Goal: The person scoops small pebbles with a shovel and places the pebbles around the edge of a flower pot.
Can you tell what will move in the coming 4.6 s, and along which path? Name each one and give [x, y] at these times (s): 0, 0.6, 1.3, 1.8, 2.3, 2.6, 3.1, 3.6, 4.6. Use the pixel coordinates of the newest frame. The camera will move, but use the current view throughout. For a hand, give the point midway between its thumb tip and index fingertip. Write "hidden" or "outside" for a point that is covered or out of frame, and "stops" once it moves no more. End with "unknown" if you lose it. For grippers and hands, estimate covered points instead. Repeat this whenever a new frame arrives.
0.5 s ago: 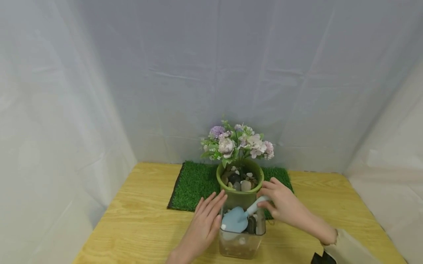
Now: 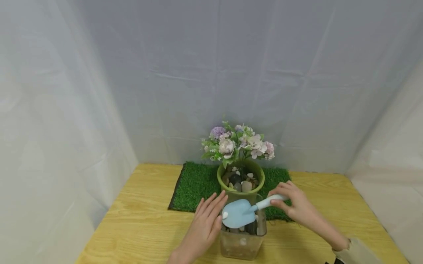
light blue shovel: [247, 211] [257, 207] [256, 207] [263, 190] [265, 174] [264, 172] [266, 177] [254, 198] [243, 215]
small white pebble: [225, 215] [237, 206] [235, 204] [243, 187] [250, 173] hidden hidden hidden hidden
right hand: [261, 198] [274, 200] [273, 203] [281, 186] [278, 170] [275, 166] [283, 174] [267, 185] [250, 197]

